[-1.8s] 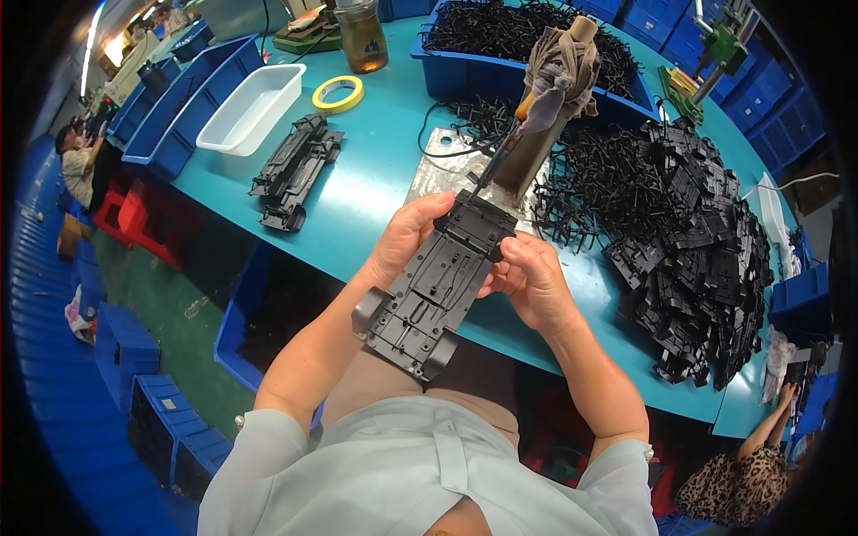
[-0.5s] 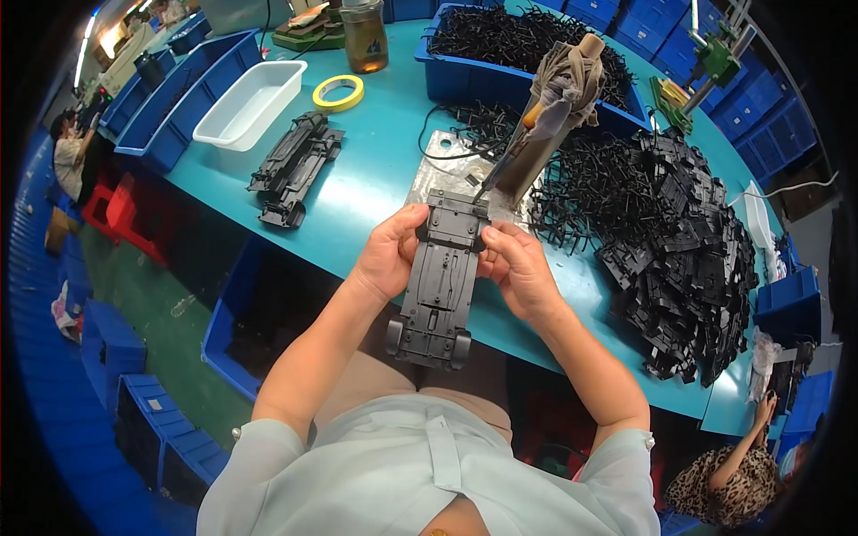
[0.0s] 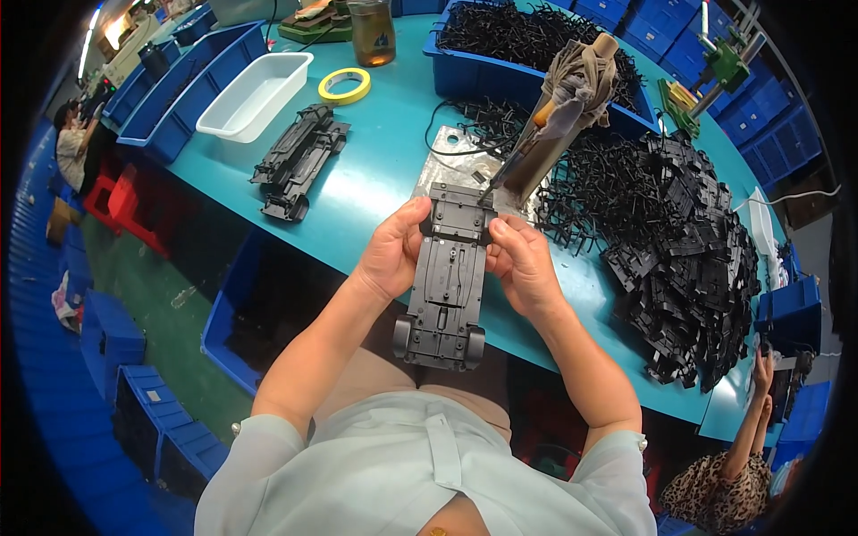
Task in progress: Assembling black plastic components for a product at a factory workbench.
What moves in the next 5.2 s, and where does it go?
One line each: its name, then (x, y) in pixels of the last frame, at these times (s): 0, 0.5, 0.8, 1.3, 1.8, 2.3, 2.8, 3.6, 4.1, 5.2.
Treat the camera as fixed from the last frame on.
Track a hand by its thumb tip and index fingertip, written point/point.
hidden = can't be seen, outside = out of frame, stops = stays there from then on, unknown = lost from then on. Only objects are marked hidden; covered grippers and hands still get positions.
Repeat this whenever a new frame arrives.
black plastic toy car chassis: (449, 276) (448, 278) (447, 277) (447, 276) (447, 272) (447, 271) (449, 274) (450, 273) (455, 272) (418, 311)
left hand: (424, 200)/(449, 203) (425, 198)/(456, 204) (426, 197)/(457, 204) (425, 194)/(458, 204) (411, 187)/(459, 207) (413, 186)/(459, 206) (424, 193)/(453, 200) (423, 193)/(454, 201) (428, 191)/(454, 200) (394, 254)/(411, 250)
right hand: (495, 219)/(479, 226) (497, 220)/(483, 230) (497, 219)/(483, 228) (500, 216)/(482, 228) (501, 212)/(481, 226) (501, 211)/(480, 225) (502, 214)/(480, 225) (500, 212)/(478, 225) (504, 212)/(487, 225) (459, 271)/(442, 248)

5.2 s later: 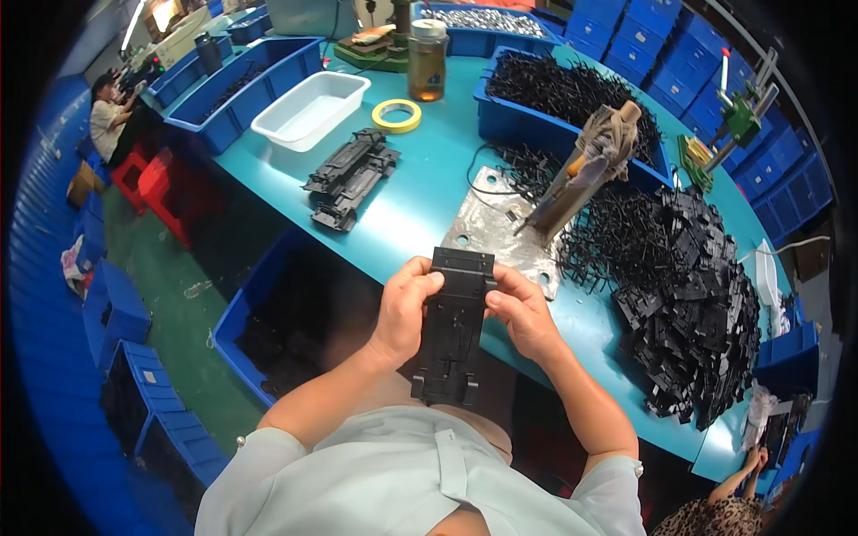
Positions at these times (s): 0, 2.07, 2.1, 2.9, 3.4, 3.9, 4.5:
black plastic toy car chassis: (453, 326) (396, 369) (397, 369) (402, 255) (364, 191) (378, 191) (378, 191)
left hand: (434, 275)/(448, 274) (376, 306)/(380, 326) (375, 305)/(380, 326) (326, 300)/(339, 296) (338, 326)/(346, 326) (360, 323)/(365, 325) (418, 336)/(421, 338)
right hand: (489, 297)/(474, 276) (416, 320)/(411, 320) (416, 321)/(410, 319) (423, 297)/(427, 246) (383, 228)/(370, 214) (420, 292)/(420, 288) (686, 305)/(689, 303)

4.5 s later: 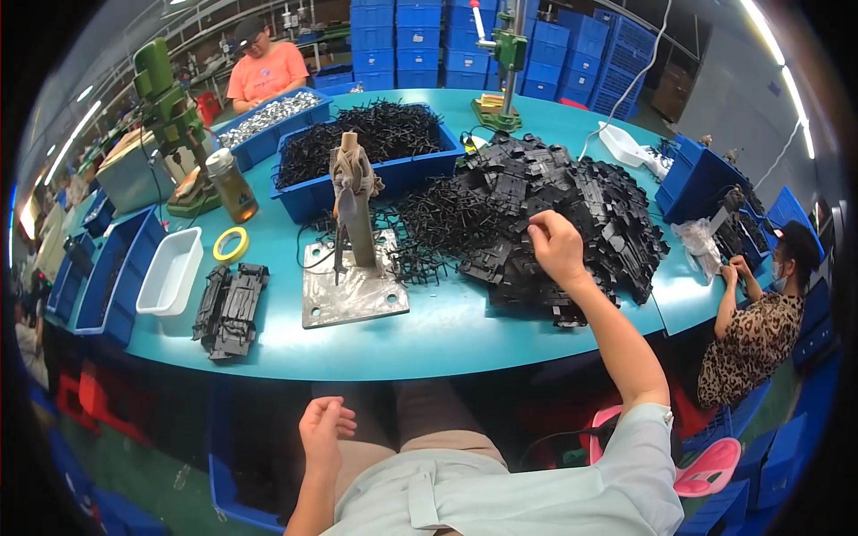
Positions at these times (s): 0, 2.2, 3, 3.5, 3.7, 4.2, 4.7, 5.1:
black plastic toy car chassis: hidden (400, 381) (361, 387) stops
small thin black plastic clip: hidden hidden hidden hidden (437, 251) (454, 230) (442, 259) (417, 326)
left hand: (334, 402)/(339, 402) (381, 419)/(384, 403) (353, 420)/(352, 408) (351, 419)/(351, 407) stops
right hand: (532, 228)/(534, 225) (425, 334)/(419, 336) (432, 259)/(431, 252) (432, 261)/(432, 252) (437, 249)/(436, 239) (453, 232)/(452, 226) (444, 252)/(441, 249) (420, 318)/(422, 311)

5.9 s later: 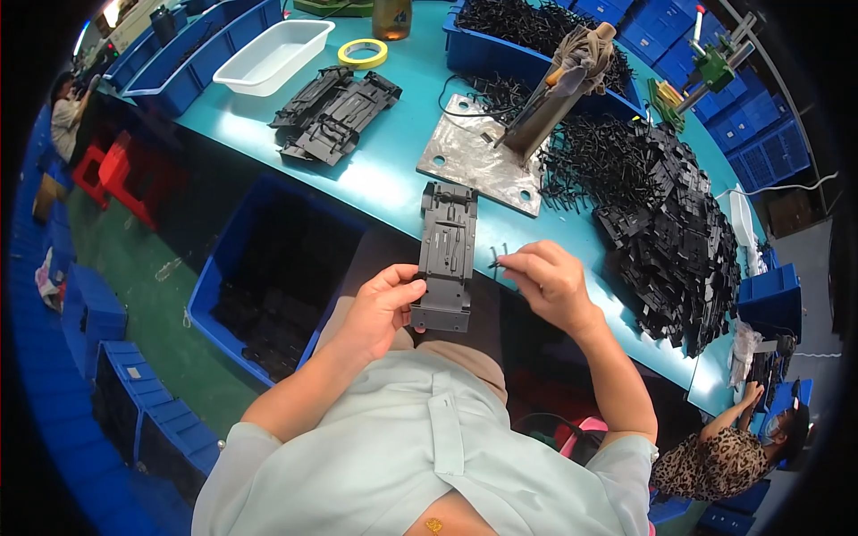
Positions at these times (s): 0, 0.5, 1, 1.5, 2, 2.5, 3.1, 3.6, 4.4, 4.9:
black plastic toy car chassis: (446, 256) (450, 254) (439, 256) (413, 244) (413, 243) (414, 245) (425, 255) (423, 240) (491, 265) (482, 256)
left hand: (420, 280)/(425, 273) (425, 280)/(430, 274) (424, 286)/(427, 283) (398, 281)/(394, 279) (397, 289)/(391, 284) (397, 292)/(390, 288) (414, 279)/(420, 280) (413, 275)/(412, 277) (460, 303)/(458, 268) (433, 236)/(437, 243)
right hand: (513, 273)/(508, 262) (458, 301)/(451, 287) (451, 311)/(437, 300) (438, 290)/(445, 282) (433, 286)/(437, 277) (430, 288)/(435, 285) (434, 297)/(439, 294) (435, 284)/(442, 278) (480, 279)/(459, 274) (482, 268)/(464, 259)

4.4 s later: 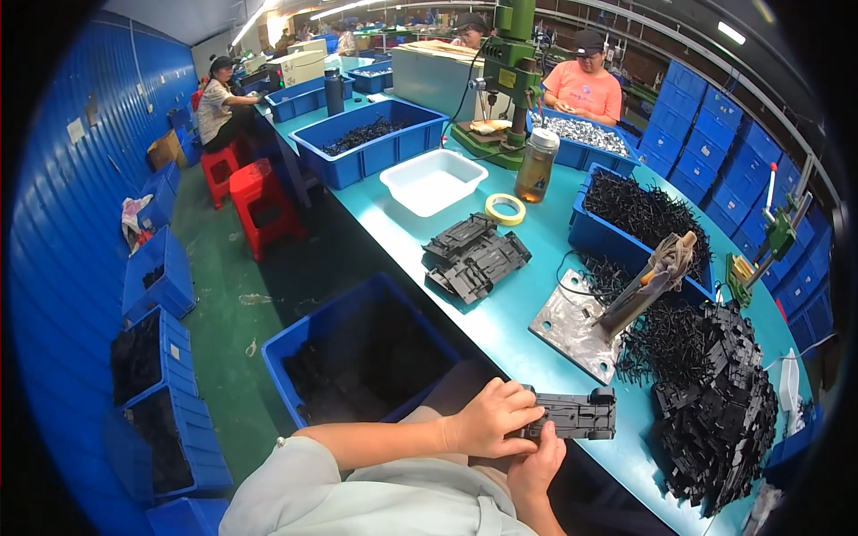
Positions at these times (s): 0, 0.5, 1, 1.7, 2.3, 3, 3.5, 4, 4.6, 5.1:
black plastic toy car chassis: (563, 414) (557, 407) (578, 381) (597, 349) (597, 346) (598, 345) (583, 331) (579, 324) (594, 352) (593, 343)
left hand: (531, 437)/(540, 410) (526, 382)/(526, 388) (542, 346)/(550, 359) (565, 312)/(572, 324) (565, 308)/(573, 318) (564, 308)/(572, 316) (548, 294)/(561, 306) (543, 289)/(555, 302) (554, 308)/(562, 312) (558, 302)/(568, 311)
right hand: (551, 424)/(536, 416) (554, 415)/(543, 406) (576, 388)/(563, 381) (596, 352)/(583, 344) (596, 348)/(585, 336) (596, 348)/(591, 333) (581, 338)/(575, 323) (581, 337)/(574, 323) (590, 353)/(586, 341) (596, 349)/(586, 333)

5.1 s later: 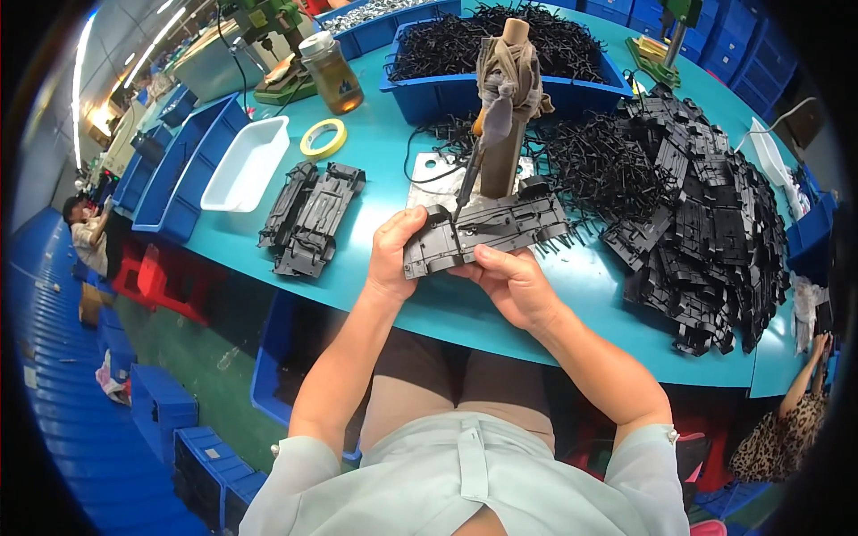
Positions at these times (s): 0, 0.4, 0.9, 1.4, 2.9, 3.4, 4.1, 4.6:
left hand: (413, 209)/(436, 208) (419, 202)/(440, 205) (418, 198)/(440, 199) (417, 193)/(439, 195) (418, 188)/(437, 192) (418, 187)/(437, 194) (419, 190)/(438, 194) (426, 186)/(446, 193)

